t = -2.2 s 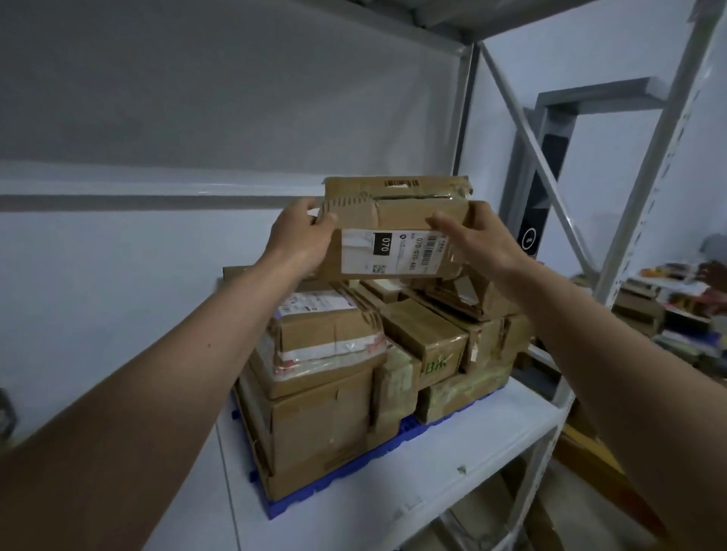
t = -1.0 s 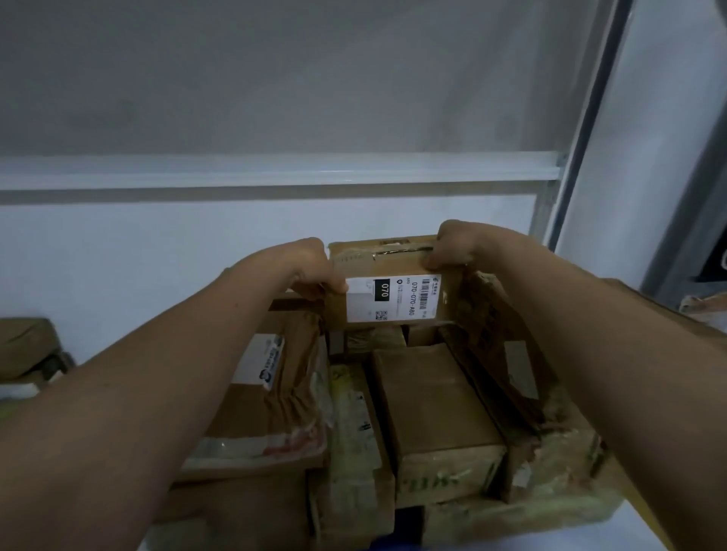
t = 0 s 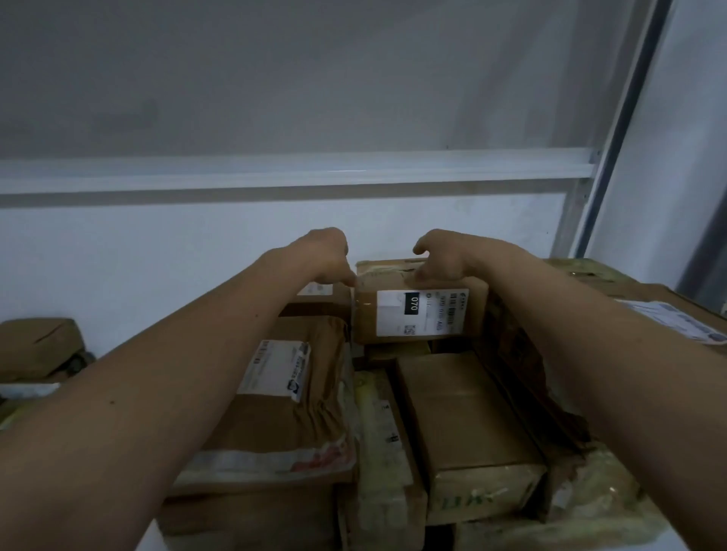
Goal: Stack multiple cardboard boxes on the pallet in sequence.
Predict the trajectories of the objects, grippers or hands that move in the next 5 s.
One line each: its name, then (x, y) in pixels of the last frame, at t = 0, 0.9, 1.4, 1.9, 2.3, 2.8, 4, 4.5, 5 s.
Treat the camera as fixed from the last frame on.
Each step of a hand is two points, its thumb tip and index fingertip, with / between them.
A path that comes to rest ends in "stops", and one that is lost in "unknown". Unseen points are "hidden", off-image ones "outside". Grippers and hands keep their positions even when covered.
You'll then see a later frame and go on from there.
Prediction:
yellow-taped box with handwritten white label: hidden outside outside outside outside outside outside outside (130, 399)
left hand: (358, 278)/(340, 257) outside outside outside outside outside outside outside outside
right hand: (411, 276)/(420, 260) outside outside outside outside outside outside outside outside/(56, 529)

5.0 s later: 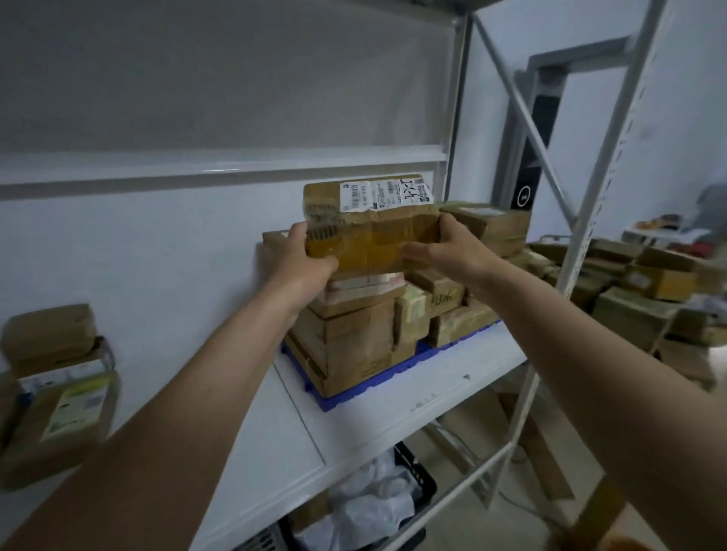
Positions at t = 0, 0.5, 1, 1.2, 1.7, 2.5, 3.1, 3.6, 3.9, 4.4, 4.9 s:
yellow-taped box with handwritten white label: (370, 225) (447, 208) (426, 216) (419, 221) (417, 239) (420, 227) (341, 186) (321, 211) (320, 216) (327, 224) (323, 234)
left hand: (332, 257)/(324, 226) (437, 214)/(408, 201) (433, 228)/(385, 200) (431, 243)/(387, 207) (432, 257)/(396, 237) (435, 240)/(402, 220) (327, 189)/(313, 186) (307, 228)/(288, 219) (302, 235)/(291, 222) (297, 205)/(279, 234) (298, 233)/(299, 252)
right hand: (397, 247)/(413, 221) (478, 199)/(489, 203) (457, 185)/(463, 194) (451, 193)/(454, 193) (445, 222)/(447, 226) (439, 214)/(451, 204) (376, 187)/(376, 178) (349, 212)/(354, 206) (350, 217)/(356, 209) (349, 219)/(354, 199) (348, 224)/(346, 225)

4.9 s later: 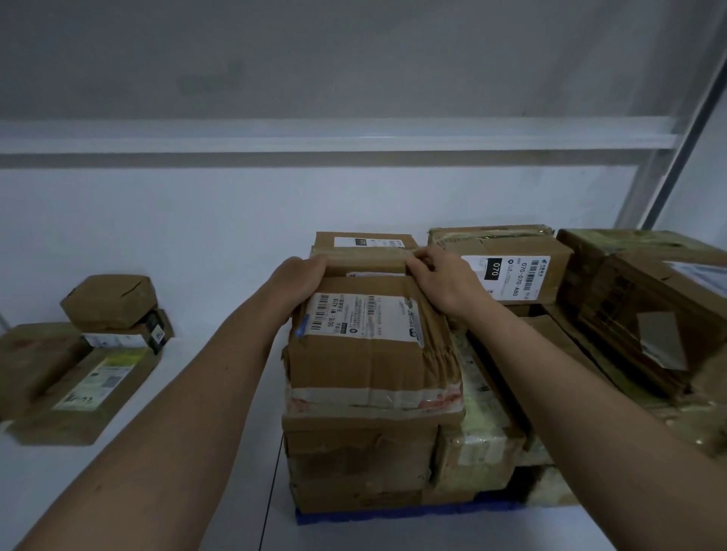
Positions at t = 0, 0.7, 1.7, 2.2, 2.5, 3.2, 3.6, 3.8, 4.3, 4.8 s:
yellow-taped box with handwritten white label: (363, 262) (345, 272) stops
wide cardboard box with red-printed tape: (34, 364) (34, 364) (34, 364) (34, 364) (34, 364) (17, 365) outside outside outside outside
left hand: (321, 256)/(325, 282) (290, 271)/(273, 247) outside outside outside outside outside outside outside outside
right hand: (407, 254)/(413, 251) (332, 275)/(322, 246) outside outside outside (0, 404)/(57, 344) outside/(7, 323) outside outside outside/(55, 351)

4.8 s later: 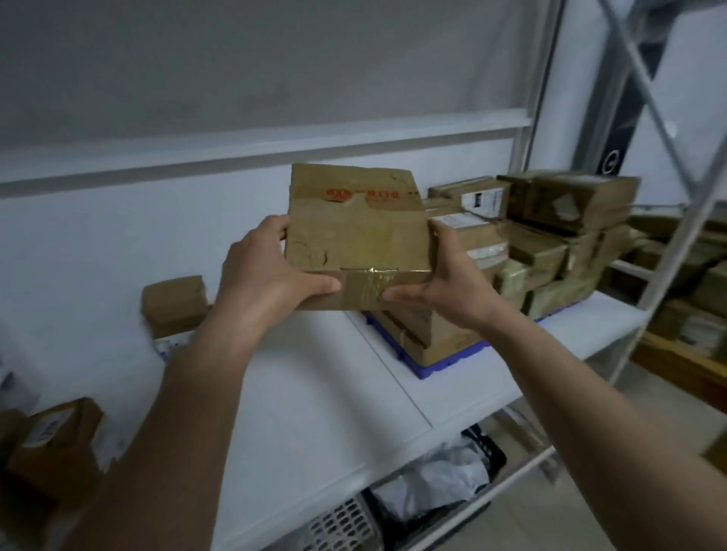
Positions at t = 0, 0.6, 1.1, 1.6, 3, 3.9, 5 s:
wide cardboard box with red-printed tape: (358, 236) (612, 223) (560, 196) (536, 219) (539, 220) (541, 234) (541, 234)
left hand: (342, 280)/(301, 215) (608, 261)/(572, 186) (568, 217)/(541, 184) (556, 217)/(519, 206) (506, 248)/(465, 218) (446, 286)/(407, 271) (223, 491)/(181, 470)
right hand: (384, 294)/(421, 216) (658, 262)/(678, 200) (600, 216)/(606, 173) (563, 228)/(560, 198) (530, 255)/(507, 214) (458, 295)/(425, 254) (248, 471)/(222, 424)

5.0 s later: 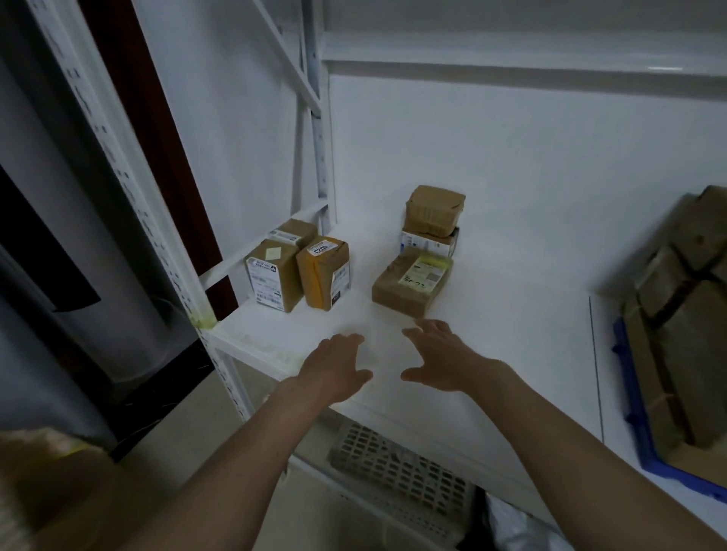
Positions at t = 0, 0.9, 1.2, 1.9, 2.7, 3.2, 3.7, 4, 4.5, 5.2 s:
flat box with yellow-green label: (412, 282) (418, 278) (447, 285) (622, 236) outside outside outside outside outside outside
left hand: (374, 369)/(362, 331) (421, 308)/(397, 288) (433, 324)/(422, 293) (601, 314)/(555, 231) outside outside outside outside outside outside
right hand: (398, 373)/(404, 325) (418, 302)/(421, 285) (443, 316)/(454, 301) (662, 294)/(687, 273) unknown

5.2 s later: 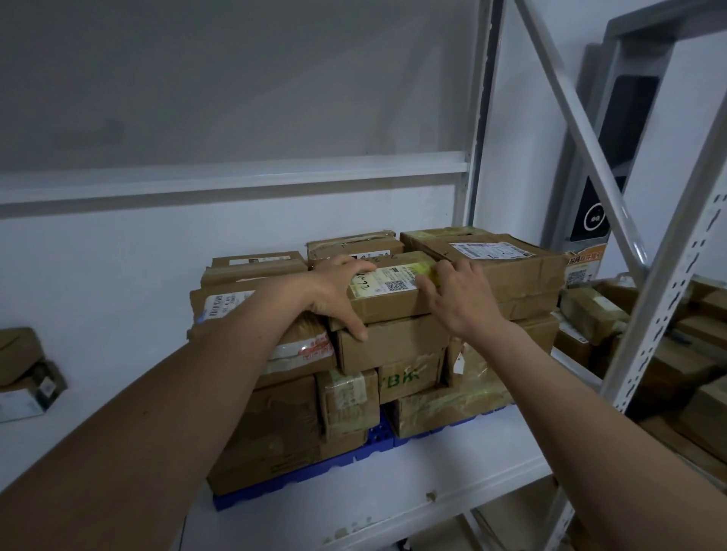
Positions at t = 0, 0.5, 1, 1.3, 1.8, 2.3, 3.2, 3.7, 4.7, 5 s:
small orange-taped box with 4023 sticker: outside outside outside outside outside outside outside outside (1, 404) (189, 321)
left hand: (366, 338)/(375, 264) (378, 328)/(365, 251) (158, 381)/(131, 339) outside outside outside outside outside outside (104, 394)/(149, 280)
right hand: (420, 274)/(437, 272) (414, 272)/(433, 261) (163, 353)/(161, 314) outside outside outside outside outside (2, 477)/(31, 320) (205, 385)/(215, 252)

